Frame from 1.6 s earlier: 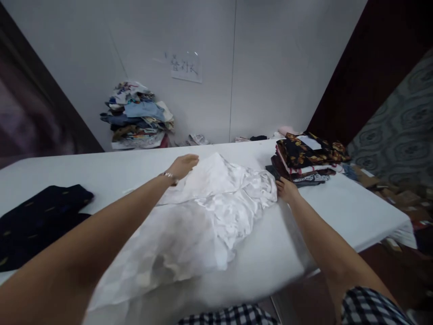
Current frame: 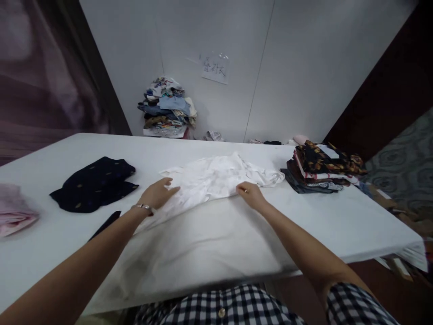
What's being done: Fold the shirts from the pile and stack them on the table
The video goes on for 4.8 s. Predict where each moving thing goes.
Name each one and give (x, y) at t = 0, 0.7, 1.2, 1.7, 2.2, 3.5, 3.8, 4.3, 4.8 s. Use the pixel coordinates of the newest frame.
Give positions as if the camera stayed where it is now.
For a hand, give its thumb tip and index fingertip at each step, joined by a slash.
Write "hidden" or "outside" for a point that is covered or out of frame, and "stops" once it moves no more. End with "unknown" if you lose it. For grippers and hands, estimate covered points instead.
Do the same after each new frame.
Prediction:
white satin checkered shirt: (210, 182) (212, 184) (209, 184) (212, 192) (207, 190) (218, 206) (220, 200) (228, 196) (232, 197)
left hand: (179, 187)/(173, 181) (174, 200)/(171, 197) (192, 209)/(195, 210) (178, 189)/(181, 186) (185, 157)/(186, 159) (185, 171)/(177, 167) (180, 153)/(175, 155) (211, 201)/(210, 197) (230, 220)/(225, 223)
right hand: (238, 186)/(235, 187) (205, 210)/(201, 214) (215, 198)/(210, 197) (232, 220)/(230, 213) (207, 214)/(211, 211) unknown

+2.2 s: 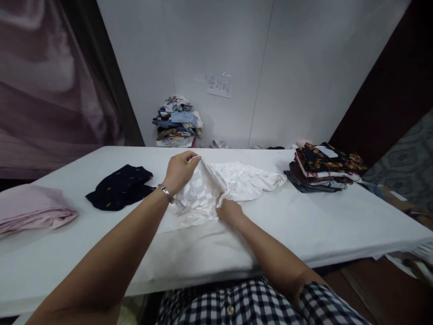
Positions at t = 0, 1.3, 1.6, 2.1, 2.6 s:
white satin checkered shirt: (216, 188) (226, 206) (228, 200) (235, 195) (238, 196)
left hand: (199, 157)/(199, 160) (195, 174)/(189, 171) (191, 158)/(186, 160) (220, 198)/(219, 196) (237, 214)/(233, 218)

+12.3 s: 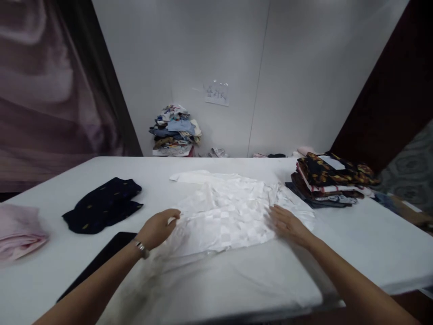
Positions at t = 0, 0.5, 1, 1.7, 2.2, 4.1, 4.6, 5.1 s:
white satin checkered shirt: (230, 215) (222, 216) (221, 217) (223, 213) (223, 217) (235, 222) (229, 222) (233, 217)
right hand: (277, 224)/(270, 216) (257, 180)/(254, 182) (241, 178)/(239, 178) (249, 168)/(248, 164) (241, 145)/(239, 146) unknown

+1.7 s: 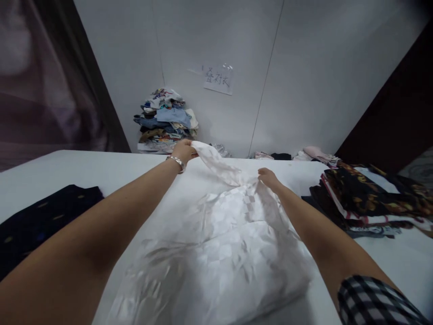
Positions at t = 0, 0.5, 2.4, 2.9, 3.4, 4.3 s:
white satin checkered shirt: (223, 242) (223, 254) (246, 283) (234, 266) (240, 265) (230, 266)
left hand: (201, 149)/(198, 143) (219, 189)/(213, 179) (180, 286)/(182, 278) (200, 254)/(203, 257) (212, 276)/(205, 273) (156, 279)/(153, 279)
right hand: (258, 176)/(256, 170) (253, 147)/(249, 148) unknown

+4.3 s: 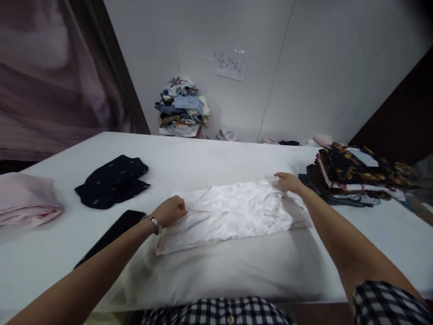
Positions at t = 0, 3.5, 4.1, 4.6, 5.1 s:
white satin checkered shirt: (233, 212) (237, 210) (257, 206) (259, 205) (249, 208)
left hand: (186, 210)/(183, 211) (186, 192)/(178, 178) (214, 198)/(204, 189) (215, 205)/(207, 193) (203, 201)/(197, 186)
right hand: (279, 183)/(275, 179) (244, 200)/(240, 191) (254, 208)/(254, 190) (241, 233)/(235, 219) (242, 235)/(237, 216)

